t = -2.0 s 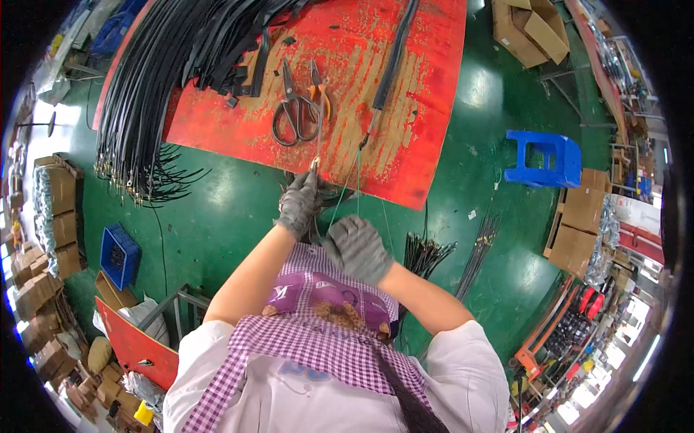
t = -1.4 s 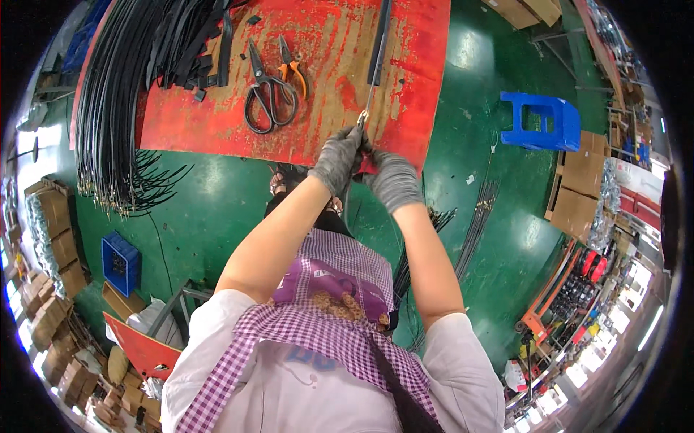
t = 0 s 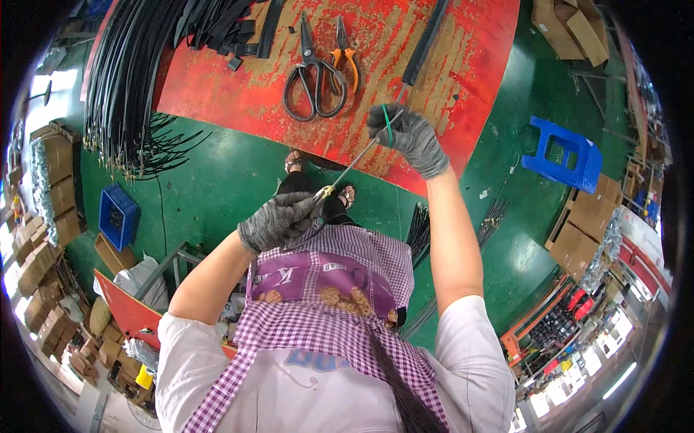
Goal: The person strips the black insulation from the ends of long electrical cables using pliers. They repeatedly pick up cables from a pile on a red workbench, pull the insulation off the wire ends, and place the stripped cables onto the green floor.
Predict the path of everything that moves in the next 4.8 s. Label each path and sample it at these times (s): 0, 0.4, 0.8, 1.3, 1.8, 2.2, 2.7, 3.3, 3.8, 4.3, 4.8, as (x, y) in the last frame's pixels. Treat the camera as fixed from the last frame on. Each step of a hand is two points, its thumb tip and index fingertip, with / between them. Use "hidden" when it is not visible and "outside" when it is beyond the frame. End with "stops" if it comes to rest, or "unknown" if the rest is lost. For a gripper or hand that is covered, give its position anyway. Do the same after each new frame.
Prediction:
black and grey cables with brass fitting: (304, 209) (377, 160) (413, 236) (403, 282) (410, 264) (387, 280) (399, 203) (424, 145) (418, 140) (426, 141) (429, 142)
long black cable sleeve: (426, 41) (426, 41) (426, 41) (426, 41) (426, 41) (451, 38) (439, 51) (436, 47) (434, 46) (439, 48) (453, 46)
pull wire with green cord loop: (387, 123) (391, 162) (432, 232) (429, 255) (435, 232) (412, 204) (395, 166) (413, 119) (413, 119) (439, 125) (455, 115)
left hand: (313, 203)/(317, 210) (380, 166)/(382, 170) (409, 237)/(419, 224) (409, 297)/(417, 285) (395, 264)/(407, 258) (468, 66)/(466, 81) (456, 60)/(450, 80) (456, 59)/(449, 77) (447, 60)/(442, 77) (457, 73)/(447, 94) (476, 71)/(475, 87)
right hand: (379, 137)/(375, 116) (382, 171)/(387, 157) (428, 260)/(429, 237) (399, 284)/(405, 259) (412, 268)/(407, 251) (394, 283)/(379, 287) (408, 204)/(390, 209) (432, 137)/(414, 142) (425, 131)/(409, 135) (441, 130)/(428, 138) (452, 118)/(444, 124)

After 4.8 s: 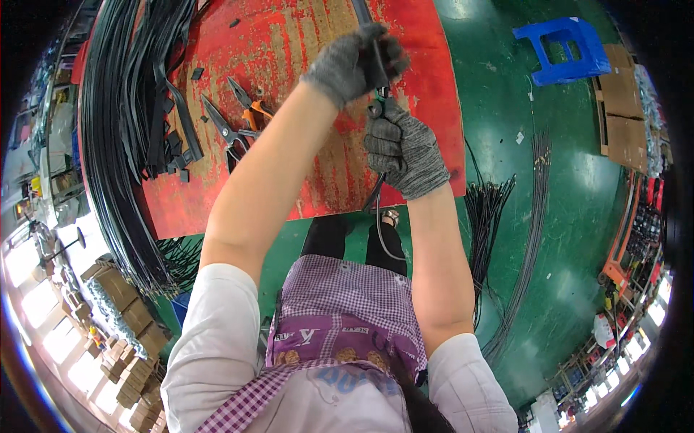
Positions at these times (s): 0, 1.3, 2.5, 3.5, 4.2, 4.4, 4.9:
orange-handled needle-nose pliers: (253, 109) (253, 109) (253, 109) (262, 105) (432, 186) (388, 157) (384, 118)
black and grey cables with brass fitting: (382, 146) (379, 115) (384, 151) (395, 148) (378, 160) (374, 150) (380, 156)
long black cable sleeve: (362, 15) (349, 9) (295, 6) (300, 13) (295, 47) (311, 60) (311, 48)
left hand: (381, 23)/(397, 41) (370, 61)/(383, 64) (385, 76)/(380, 86) (379, 97)/(378, 93) (369, 105)/(367, 84) (368, 104)/(367, 86) (375, 107)/(369, 87)
right hand: (391, 99)/(382, 114) (371, 136)/(374, 137) (365, 107)/(369, 103) (260, 119)/(280, 103) (440, 209)/(426, 175) (401, 174)/(385, 167) (386, 137)/(383, 136)

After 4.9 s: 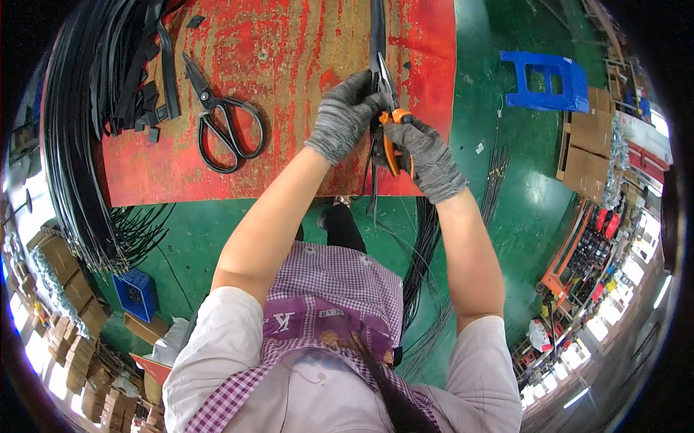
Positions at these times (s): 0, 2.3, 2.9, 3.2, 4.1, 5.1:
orange-handled needle-nose pliers: (393, 113) (366, 180) (362, 182) (365, 182) (358, 172) (367, 235)
black and grey cables with brass fitting: (373, 146) (343, 207) (337, 211) (335, 202) (327, 199) (362, 159)
long black cable sleeve: (377, 30) (373, 102) (360, 129) (363, 131) (348, 58) outside
left hand: (381, 99)/(378, 78) (344, 260)/(338, 255) (346, 248)/(345, 245) (336, 239)/(327, 227) (335, 265)/(339, 266) (376, 71)/(379, 70)
right hand: (389, 131)/(382, 128) (353, 189)/(348, 199) (350, 195)/(352, 199) (353, 197)/(354, 198) (351, 187)/(351, 195) (357, 247)/(366, 233)

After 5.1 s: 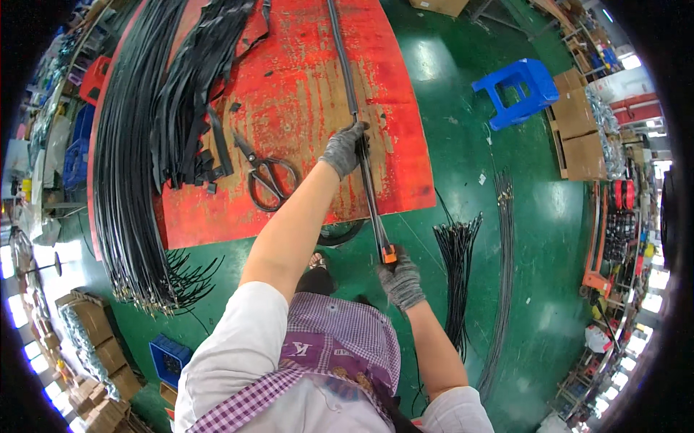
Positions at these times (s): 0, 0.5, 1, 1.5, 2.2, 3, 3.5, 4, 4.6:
orange-handled needle-nose pliers: (387, 250) (386, 155) (407, 130) (381, 120) (398, 148) (397, 153) (392, 149) (370, 164) (374, 128)
black and grey cables with brass fitting: (369, 189) (369, 161) (372, 157) (381, 188) (382, 158) (378, 149) (379, 157) (369, 166) (349, 183)
long black cable sleeve: (344, 60) (355, 66) (356, 70) (367, 71) (368, 77) (364, 95) (376, 97) (358, 100) (336, 119)
left hand: (362, 126)/(365, 125) (363, 123)/(363, 115) (369, 121)/(366, 110) (385, 130)/(380, 121) (377, 115)/(372, 111) (361, 121)/(365, 121) (375, 133)/(373, 132) (372, 142)/(369, 139) (340, 149)/(340, 148)
right hand: (381, 262)/(386, 249) (392, 178)/(378, 178) (400, 148)/(398, 142) (393, 123)/(388, 109) (380, 164)/(379, 160) (379, 168)/(381, 162) (371, 167)/(373, 166) (368, 182)/(381, 166) (368, 147)/(373, 134)

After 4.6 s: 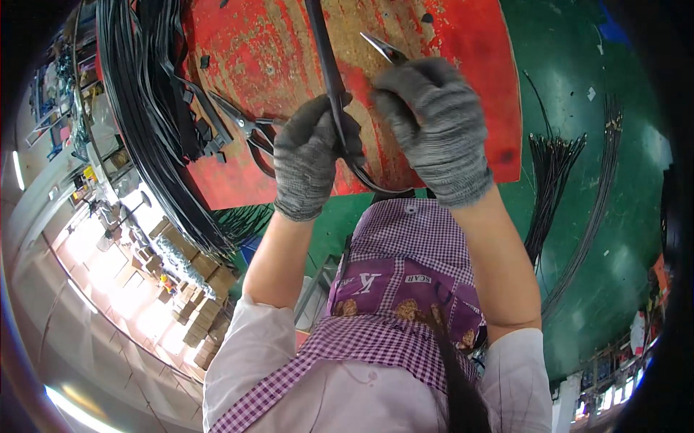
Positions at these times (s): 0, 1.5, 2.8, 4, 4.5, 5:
orange-handled needle-nose pliers: (397, 58) (429, 177) (442, 116) (473, 150) (440, 182) (445, 168)
black and grey cables with brass fitting: (357, 170) (396, 172) (420, 120) (435, 147) (450, 157) (429, 195)
long black cable sleeve: (324, 49) (370, 14) outside (409, 7) (412, 78) (426, 89)
left hand: (334, 112)/(343, 99) (397, 103)/(397, 78) (410, 103)/(404, 80) (432, 142)/(426, 116) (439, 189)/(438, 177) (418, 237)/(420, 232)
right hand: (388, 100)/(394, 74) (441, 250)/(434, 174) (432, 146)/(429, 144) (456, 178)/(461, 178) (436, 204)/(431, 201) (437, 181)/(434, 189)

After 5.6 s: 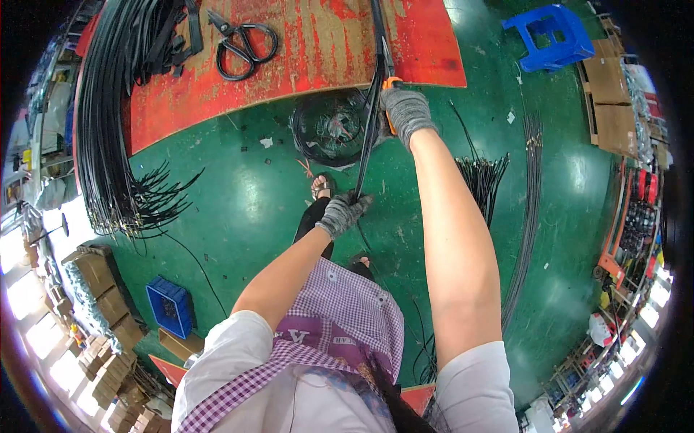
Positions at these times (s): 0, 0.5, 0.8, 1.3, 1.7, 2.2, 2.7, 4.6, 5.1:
orange-handled needle-nose pliers: (390, 79) (374, 80) (370, 75) (360, 63) (367, 76) (367, 83) (370, 84) stops
black and grey cables with brass fitting: (365, 146) (356, 154) (363, 185) (373, 235) (363, 207) (349, 173) (347, 173) (345, 150) (360, 144)
long black cable sleeve: (378, 27) (360, 4) outside outside outside outside outside outside outside
left hand: (372, 204)/(362, 206) (370, 201)/(373, 203) (379, 205)/(392, 208) (367, 202)/(376, 208) (377, 230)/(385, 231) (369, 233)/(373, 229) (385, 242)/(392, 239) (357, 197)/(359, 184) (369, 184)/(371, 183)
right hand: (380, 91)/(380, 106) (373, 101)/(369, 103) (371, 85)/(369, 94) (353, 90)/(349, 87) (369, 85)/(361, 90) (370, 102)/(370, 105) stops

